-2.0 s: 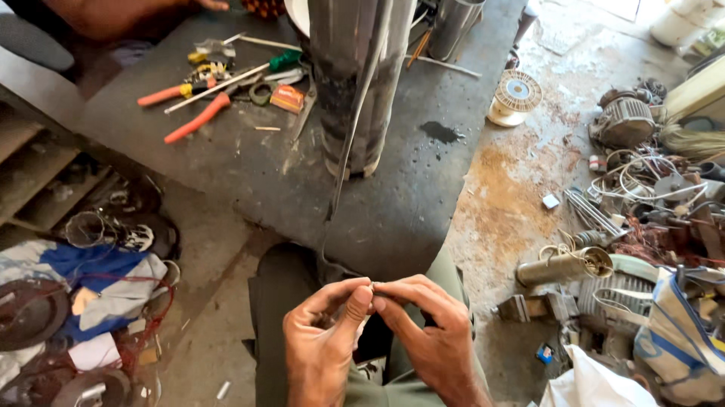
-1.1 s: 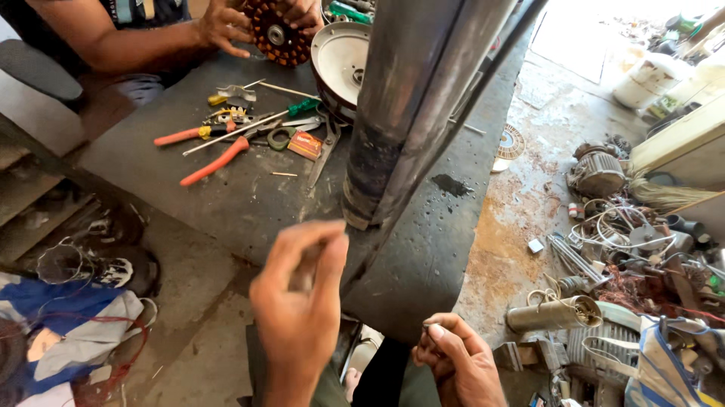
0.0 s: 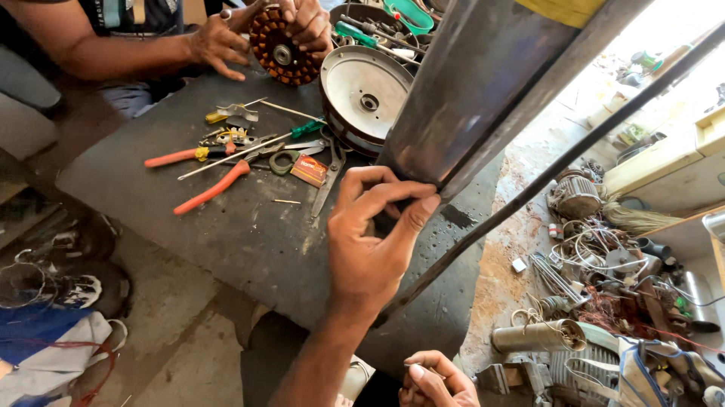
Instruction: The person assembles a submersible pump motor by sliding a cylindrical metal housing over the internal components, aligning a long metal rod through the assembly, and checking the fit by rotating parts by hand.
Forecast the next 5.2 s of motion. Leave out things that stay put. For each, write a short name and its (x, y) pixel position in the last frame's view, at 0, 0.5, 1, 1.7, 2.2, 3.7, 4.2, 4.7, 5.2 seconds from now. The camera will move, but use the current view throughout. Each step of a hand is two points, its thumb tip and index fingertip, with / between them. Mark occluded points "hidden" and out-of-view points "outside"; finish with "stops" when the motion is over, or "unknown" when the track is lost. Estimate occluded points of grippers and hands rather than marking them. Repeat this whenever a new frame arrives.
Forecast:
cylindrical metal pump motor with yellow band: (481, 74) (481, 74) (491, 75) (489, 83) (494, 82) (489, 93) (473, 82) (485, 82) (489, 89)
small lump of dark putty: (408, 364) (407, 362) (439, 331) (436, 352) (434, 356) (432, 360) (439, 357) stops
left hand: (434, 201)/(428, 185) (435, 201)/(413, 176) (433, 189)/(406, 106) (434, 190)/(391, 99) (438, 188)/(400, 99) (476, 215)/(430, 112) (431, 198)/(406, 100) (441, 189)/(413, 104) (442, 191)/(427, 99)
right hand: (419, 370)/(413, 366) (417, 366)/(411, 363) (454, 334)/(447, 326) (451, 354)/(442, 348) (447, 363)/(439, 355) (444, 363)/(437, 357) (451, 362)/(444, 356) (453, 361)/(445, 355) (450, 367)/(443, 359)

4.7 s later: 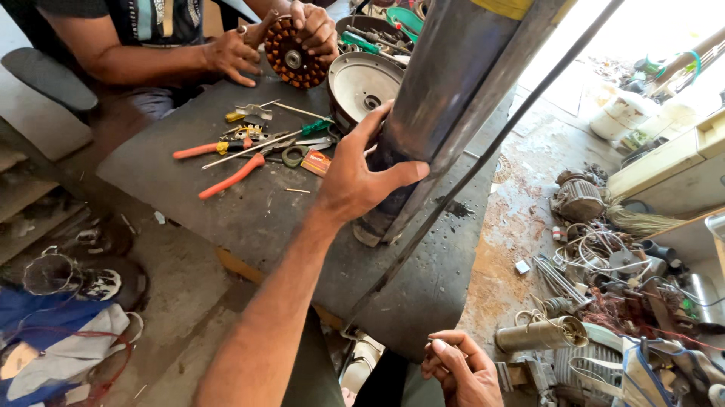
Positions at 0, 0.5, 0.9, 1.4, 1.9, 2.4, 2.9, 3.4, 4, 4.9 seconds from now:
cylindrical metal pump motor with yellow band: (455, 79) (458, 84) (465, 82) (462, 82) (456, 83) (466, 77) (473, 98) (463, 99) (463, 97) (464, 103)
left hand: (424, 170)/(402, 103) (424, 172)/(414, 99) (426, 169)/(394, 93) (420, 165)/(390, 97) (421, 164)/(389, 95) (421, 166)/(394, 87) (416, 183)/(394, 84) (419, 183)/(384, 89) (413, 179)/(384, 85) (413, 186)/(395, 91)
right hand: (442, 343)/(435, 338) (440, 348)/(433, 342) (440, 347)/(434, 343) (441, 349)/(434, 343) (449, 335)/(449, 338) (472, 224)/(472, 206) (411, 204)/(471, 154) (404, 199)/(459, 152) (401, 197)/(461, 151) (410, 198)/(466, 154)

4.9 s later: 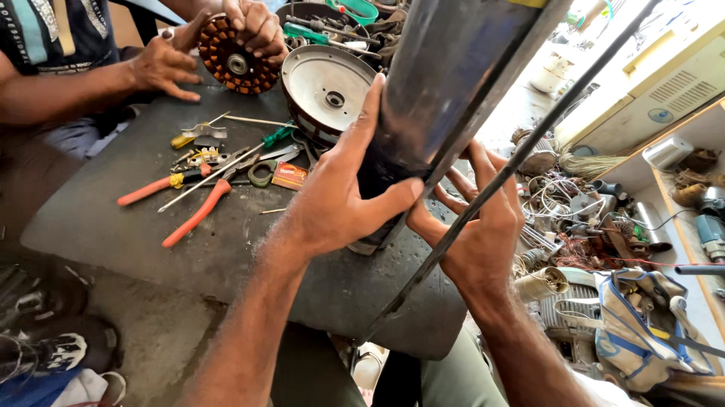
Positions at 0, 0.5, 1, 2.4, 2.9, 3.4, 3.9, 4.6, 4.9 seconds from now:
cylindrical metal pump motor with yellow band: (453, 74) (451, 76) (435, 73) (376, 68) (332, 59) (336, 65) (364, 71) (336, 60) (352, 59)
left hand: (416, 184)/(370, 77) (417, 172)/(367, 87) (406, 175)/(354, 94) (430, 189)/(392, 124) (416, 197)/(356, 140) (415, 196)/(366, 147) (422, 200)/(400, 158) (394, 182)/(360, 152) (403, 186)/(334, 123)
right hand: (412, 194)/(464, 131) (410, 195)/(467, 130) (411, 199)/(456, 137) (495, 296)/(493, 269) (424, 185)/(425, 171) (418, 184)/(424, 178) (420, 180)/(430, 176) (425, 180)/(440, 162) (430, 184)/(442, 173)

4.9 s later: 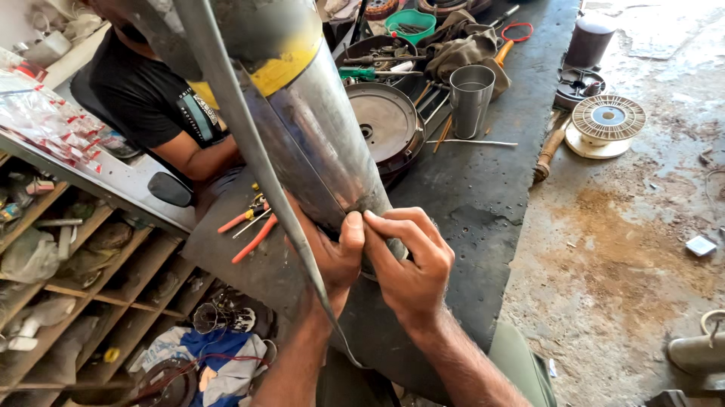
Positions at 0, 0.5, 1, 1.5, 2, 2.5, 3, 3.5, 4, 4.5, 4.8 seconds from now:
cylindrical metal pump motor with yellow band: (289, 119) (295, 111) (297, 117) (298, 122) (296, 106) (292, 111) (282, 98) (299, 108) (294, 103) stops
small lump of dark putty: (362, 214) (369, 211) hidden hidden hidden (421, 240) (388, 188) hidden hidden hidden hidden
left hand: (353, 220)/(280, 172) (355, 218)/(294, 168) (371, 220)/(285, 173) (379, 231)/(314, 165) (373, 217)/(334, 170) (389, 212)/(304, 162) (390, 217)/(297, 171) (392, 212)/(316, 167) (392, 211)/(309, 167) (389, 213)/(299, 170) (388, 210)/(301, 170)
right hand: (364, 223)/(372, 214) (371, 214)/(376, 213) (432, 300)/(433, 297) (411, 338)/(413, 334) (422, 343)/(424, 339) (428, 252)/(433, 242) (392, 210)/(393, 184) (416, 212)/(405, 179) (412, 221)/(408, 184) (403, 240)/(390, 192) (405, 235)/(399, 190)

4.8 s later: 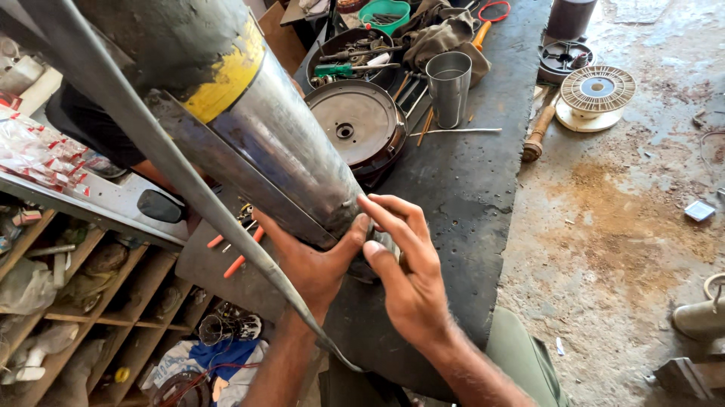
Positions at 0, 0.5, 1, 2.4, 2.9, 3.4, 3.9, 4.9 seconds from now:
cylindrical metal pump motor with yellow band: (249, 124) (249, 120) (253, 133) (237, 115) (230, 122) (221, 121) (220, 117) (212, 120)
left hand: (360, 220)/(268, 188) (359, 220)/(277, 188) (363, 224)/(276, 182) (333, 216)/(261, 181) (340, 214)/(267, 182) (338, 229)/(258, 193) (332, 238)/(250, 198) (274, 135)/(147, 76)
right hand: (374, 246)/(365, 201) (361, 254)/(349, 218) (352, 204)/(367, 142) (351, 181)/(357, 134) (353, 193)/(356, 138) (359, 211)/(348, 162) (380, 217)/(349, 160) (528, 360)/(530, 325)

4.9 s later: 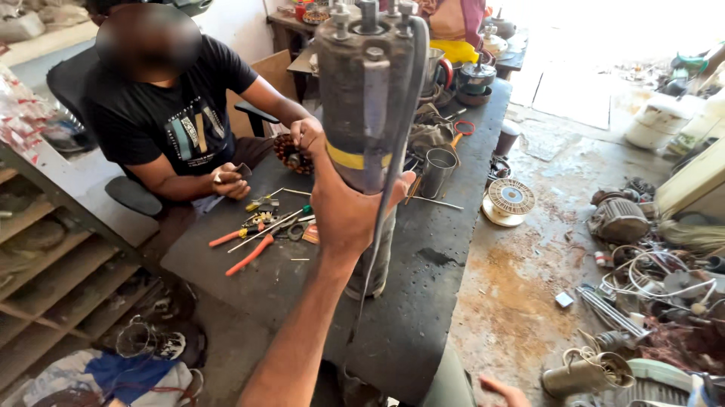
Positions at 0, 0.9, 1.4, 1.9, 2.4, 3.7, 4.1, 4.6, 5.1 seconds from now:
cylindrical metal pump motor with yellow band: (368, 158) (368, 179) (372, 188) (390, 223) (380, 242) (344, 192) (352, 187) (352, 189) (356, 179)
left hand: (411, 175)/(329, 123) (379, 224)/(375, 168) (386, 193)/(324, 129) (392, 211)/(324, 156) (397, 216)/(333, 158) (317, 186)/(279, 151) (317, 191)/(281, 157) (318, 200)/(282, 164) (377, 198)/(315, 142)
right hand: (490, 386)/(492, 358) (467, 312)/(471, 281) (470, 256)/(473, 227) (470, 288)/(483, 263) (538, 405)/(546, 385) (372, 214)/(410, 169) (392, 167)/(418, 117) (419, 157)/(405, 120) (437, 151)/(395, 126)

